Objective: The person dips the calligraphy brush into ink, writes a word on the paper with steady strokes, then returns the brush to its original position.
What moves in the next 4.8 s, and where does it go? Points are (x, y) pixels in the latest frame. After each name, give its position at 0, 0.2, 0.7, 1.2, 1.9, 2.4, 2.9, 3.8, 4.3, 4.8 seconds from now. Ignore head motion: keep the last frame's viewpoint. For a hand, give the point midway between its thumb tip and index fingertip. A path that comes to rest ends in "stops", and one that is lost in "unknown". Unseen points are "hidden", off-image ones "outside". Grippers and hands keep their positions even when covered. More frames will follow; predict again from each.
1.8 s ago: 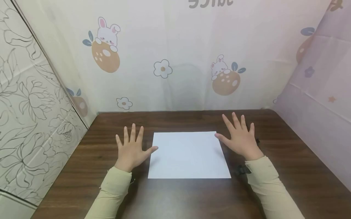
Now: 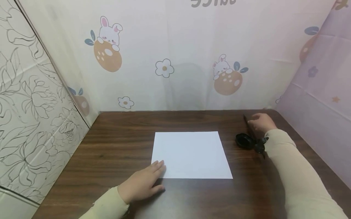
dark calligraphy brush: (254, 135) (254, 135) (253, 133) (252, 132) (255, 129) (258, 120) (258, 107) (260, 106) (257, 112) (255, 112)
right hand: (258, 119) (258, 122) (257, 128) (257, 131) (260, 124) (263, 111) (264, 98) (266, 105) (263, 112) (260, 111)

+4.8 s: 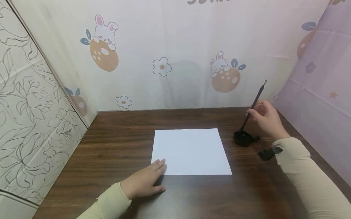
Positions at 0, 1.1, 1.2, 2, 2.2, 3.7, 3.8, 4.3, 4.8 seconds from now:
dark calligraphy brush: (252, 109) (252, 99) (248, 97) (203, 97) (196, 100) (166, 117) (166, 117) (165, 118) (164, 121)
right hand: (258, 109) (258, 96) (254, 94) (207, 96) (200, 99) (169, 118) (169, 118) (168, 119) (167, 121)

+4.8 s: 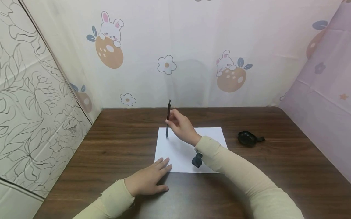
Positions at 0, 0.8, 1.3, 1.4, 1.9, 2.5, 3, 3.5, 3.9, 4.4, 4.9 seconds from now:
dark calligraphy brush: (168, 120) (167, 124) (166, 127) (166, 127) (170, 115) (171, 115) (171, 117) (173, 119) (174, 122) (176, 124) (177, 120)
right hand: (171, 120) (170, 125) (169, 127) (169, 127) (173, 115) (175, 115) (175, 117) (176, 119) (177, 122) (179, 124) (180, 119)

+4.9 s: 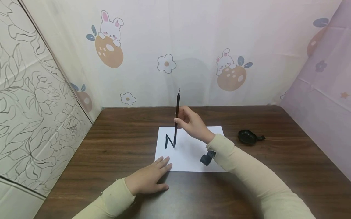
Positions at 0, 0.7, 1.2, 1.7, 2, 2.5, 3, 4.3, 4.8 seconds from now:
dark calligraphy brush: (177, 119) (176, 118) (177, 116) (177, 114) (177, 112) (177, 110) (179, 111) (182, 118) (183, 120)
right hand: (180, 118) (180, 118) (180, 115) (180, 112) (181, 110) (181, 108) (184, 109) (185, 117) (186, 119)

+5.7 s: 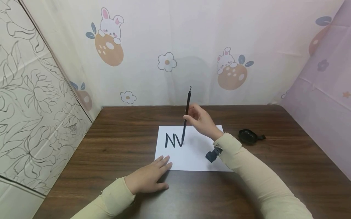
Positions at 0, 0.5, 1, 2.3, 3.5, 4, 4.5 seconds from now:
dark calligraphy brush: (186, 116) (188, 114) (189, 111) (192, 112) (192, 118) (192, 122) (197, 112)
right hand: (190, 116) (192, 112) (192, 108) (195, 111) (195, 119) (196, 122) (201, 112)

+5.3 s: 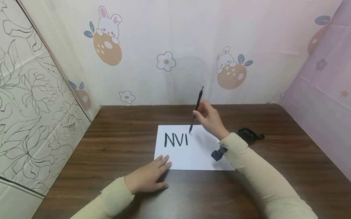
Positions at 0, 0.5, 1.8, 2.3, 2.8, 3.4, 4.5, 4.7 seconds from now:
dark calligraphy brush: (196, 111) (196, 113) (198, 117) (202, 109) (202, 110) (203, 111) (195, 119) (193, 120)
right hand: (200, 110) (200, 114) (202, 116) (206, 108) (207, 108) (208, 110) (199, 117) (196, 118)

